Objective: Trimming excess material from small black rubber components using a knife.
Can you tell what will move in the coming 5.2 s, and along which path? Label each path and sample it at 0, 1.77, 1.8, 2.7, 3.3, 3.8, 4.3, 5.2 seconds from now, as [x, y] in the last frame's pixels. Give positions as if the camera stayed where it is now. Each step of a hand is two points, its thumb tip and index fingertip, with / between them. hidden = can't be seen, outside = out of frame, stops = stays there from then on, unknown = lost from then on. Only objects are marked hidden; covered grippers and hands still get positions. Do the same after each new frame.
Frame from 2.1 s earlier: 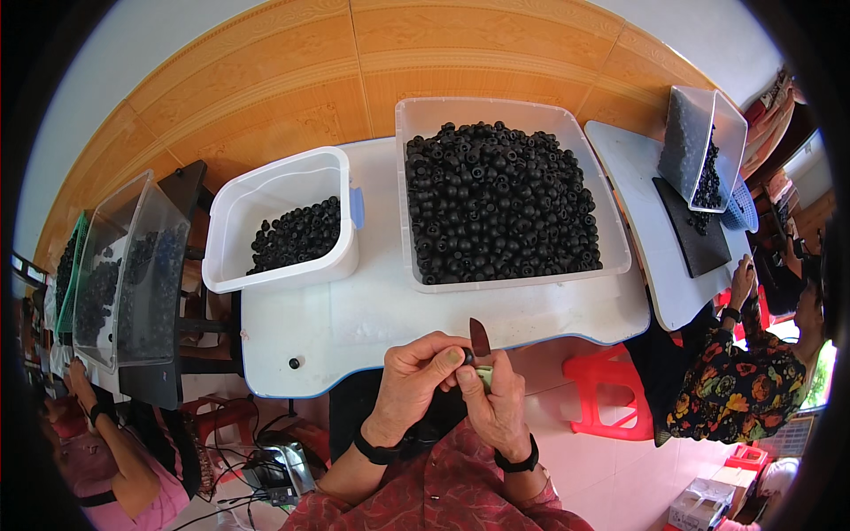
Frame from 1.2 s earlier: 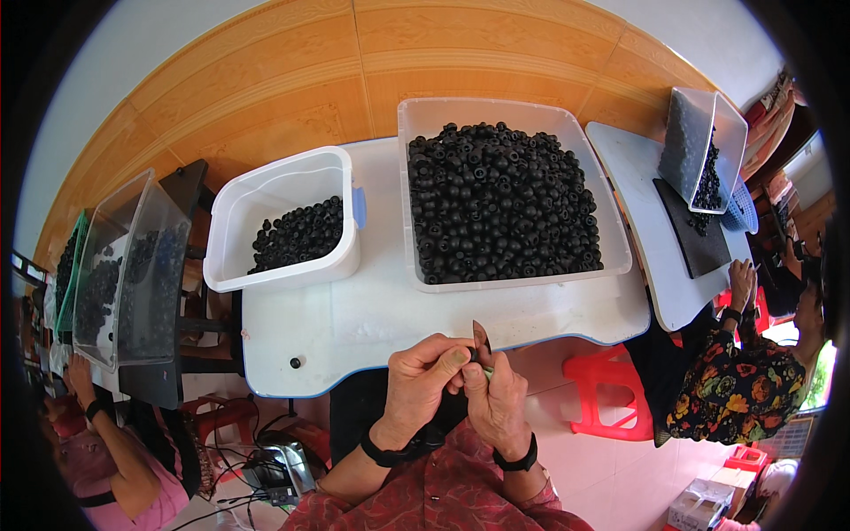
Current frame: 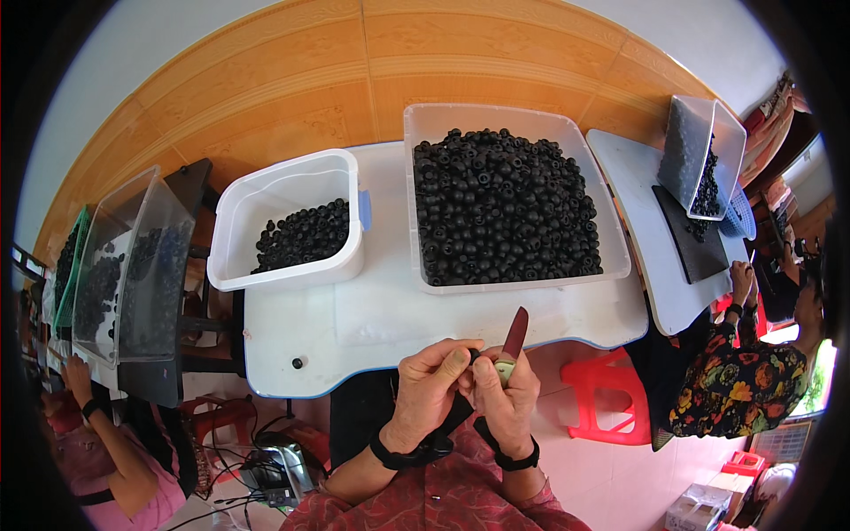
small knife with pale green handle: [507, 358] [482, 365] [482, 365] [473, 367] [478, 362] [494, 366] [508, 367] [494, 377]
small black rubber component: [474, 356] [464, 357] [465, 357] [460, 355] [460, 353] [461, 353] [467, 365] [453, 374]
left hand: [459, 352]/[475, 342] [454, 352]/[465, 344] [455, 352]/[466, 344] [448, 347]/[464, 343] [442, 347]/[462, 345] [446, 347]/[461, 339] [450, 356]/[472, 351] [439, 373]/[455, 359]
right hand: [482, 362]/[481, 361] [461, 367]/[472, 364] [461, 367]/[472, 365] [456, 366]/[469, 368] [457, 364]/[471, 365] [465, 364]/[472, 366] [482, 373]/[476, 372] [467, 383]/[470, 378]

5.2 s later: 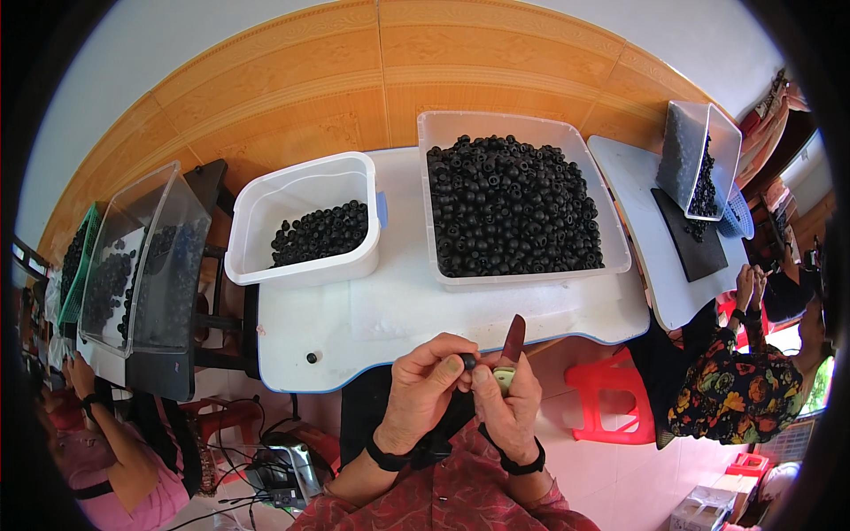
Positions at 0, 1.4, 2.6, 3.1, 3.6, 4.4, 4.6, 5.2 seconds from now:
small knife with pale green handle: [506, 365] [468, 374] [477, 368] [505, 360] [495, 371] [481, 369] stops
left hand: [455, 360]/[469, 347] [443, 352]/[460, 338] [441, 358]/[450, 348] [449, 358]/[454, 354] [444, 355]/[461, 341] [447, 358]/[461, 349] stops
right hand: [480, 370]/[482, 367] [477, 369]/[474, 344] [475, 362]/[477, 338] [474, 367]/[474, 357] [469, 376]/[485, 360] [461, 373]/[471, 371] stops

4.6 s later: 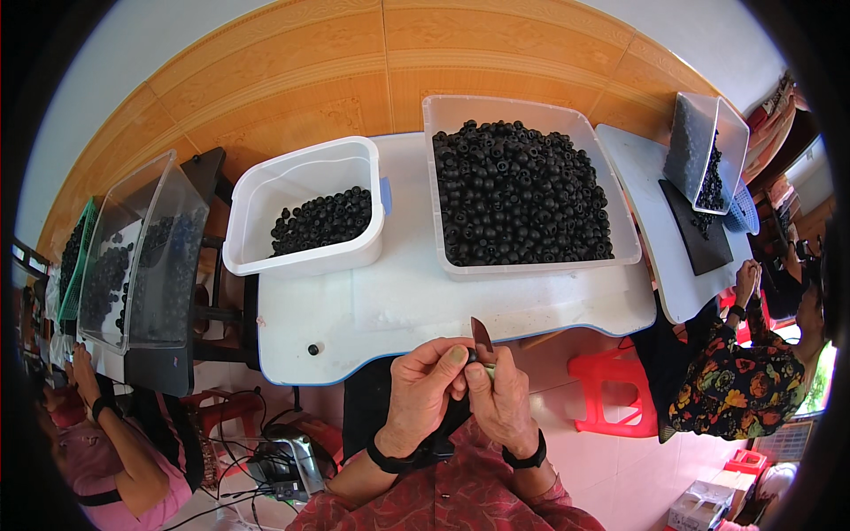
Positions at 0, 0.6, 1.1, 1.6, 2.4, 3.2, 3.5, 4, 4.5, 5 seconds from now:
small knife with pale green handle: [489, 362] [488, 363] [478, 365] [508, 361] [489, 366] [488, 366] [486, 368] [487, 370] [515, 364] [501, 365]
small black rubber component: [471, 354] [472, 353] [468, 354] [478, 361] [470, 356] [472, 357] [472, 357] [467, 356] [470, 367] [462, 371]
right hand: [468, 365]/[478, 362] [465, 363]/[479, 360] [459, 364]/[474, 365] [484, 365]/[487, 360] [467, 369]/[480, 361] [465, 368]/[480, 368] [460, 367]/[477, 365] [461, 370]/[476, 367] [484, 375]/[485, 370] [472, 373]/[474, 374]

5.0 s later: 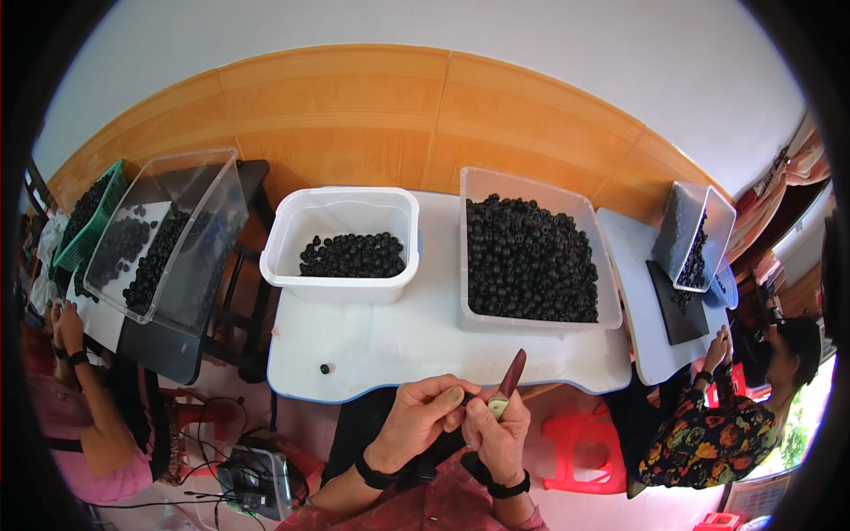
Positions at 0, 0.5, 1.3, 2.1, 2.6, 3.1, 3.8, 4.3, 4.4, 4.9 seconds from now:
small knife with pale green handle: [502, 397] [494, 387] [525, 391] [531, 395] [533, 390] [513, 385] [488, 393] [477, 393] stops
small black rubber component: [469, 398] [456, 376] hidden hidden hidden hidden hidden hidden hidden hidden
small black rubber component: hidden hidden hidden [554, 279] [498, 357] [479, 386] [456, 387] [454, 387] [455, 389] [454, 395]
left hand: [455, 389]/[474, 388] [444, 366]/[460, 363] [525, 292]/[522, 286] [547, 288]/[547, 280] [493, 365]/[505, 348] [472, 387]/[487, 374] [447, 381]/[466, 378] [444, 379]/[462, 377] [446, 381]/[464, 379] [445, 386]/[463, 386]
right hand: [478, 401]/[477, 402] [470, 393]/[470, 393] [503, 389]/[504, 388] [510, 392]/[513, 391] [515, 386]/[513, 387] [493, 388]/[489, 387] [465, 399]/[470, 396] [454, 397]/[463, 393] [457, 398]/[462, 393] [461, 400]/[458, 392]

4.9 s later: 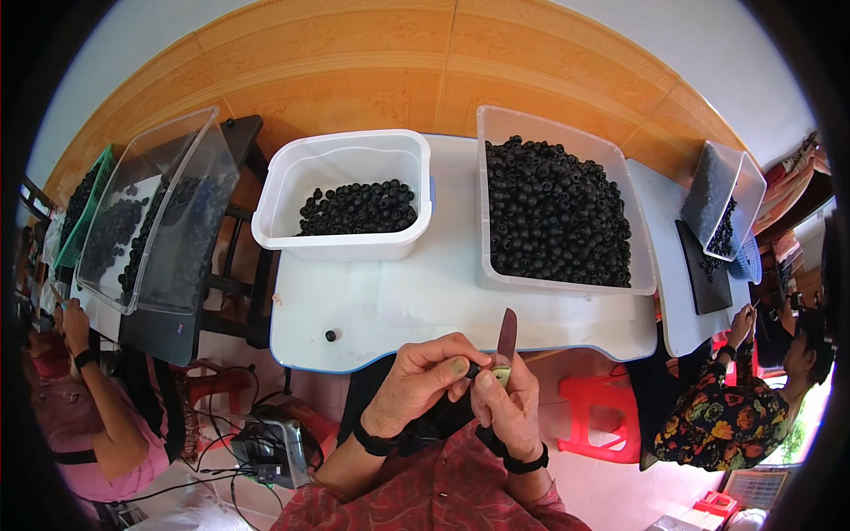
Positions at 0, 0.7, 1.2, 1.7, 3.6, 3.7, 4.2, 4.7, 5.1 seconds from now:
small knife with pale green handle: [502, 364] [499, 366] [499, 365] [500, 365] [480, 372] stops
left hand: [462, 360]/[483, 359] [459, 358]/[482, 356] [460, 359]/[482, 355] [458, 356]/[477, 352] [456, 349]/[470, 349] [455, 349]/[470, 349] [453, 349]/[472, 348] [457, 351]/[473, 355] [449, 345]/[467, 345]
right hand: [481, 375]/[477, 364] [479, 375]/[475, 366] [479, 370]/[473, 358] [475, 368]/[482, 364] [456, 370]/[475, 368] stops

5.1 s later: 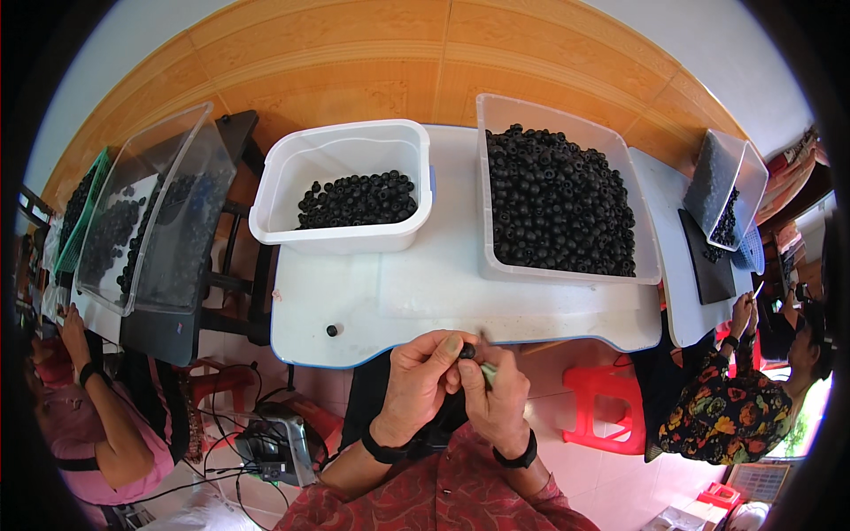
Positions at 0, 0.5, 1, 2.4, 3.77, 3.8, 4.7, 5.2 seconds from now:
small knife with pale green handle: [487, 366] [510, 360] [512, 357] [518, 359] [511, 354] [511, 354] [486, 366] [484, 363]
left hand: [452, 338]/[471, 337] [458, 345]/[478, 345] [462, 347]/[480, 346] [474, 370]/[483, 345] [458, 351]/[476, 338] [458, 351]/[476, 339] [449, 346]/[468, 338] [450, 347]/[467, 340]
right hand: [461, 364]/[476, 360] [484, 364]/[483, 363] [492, 360]/[485, 363] [495, 363]/[490, 361] [490, 360]/[485, 357] [489, 360]/[484, 358] [462, 370]/[475, 367] [462, 366]/[478, 364]

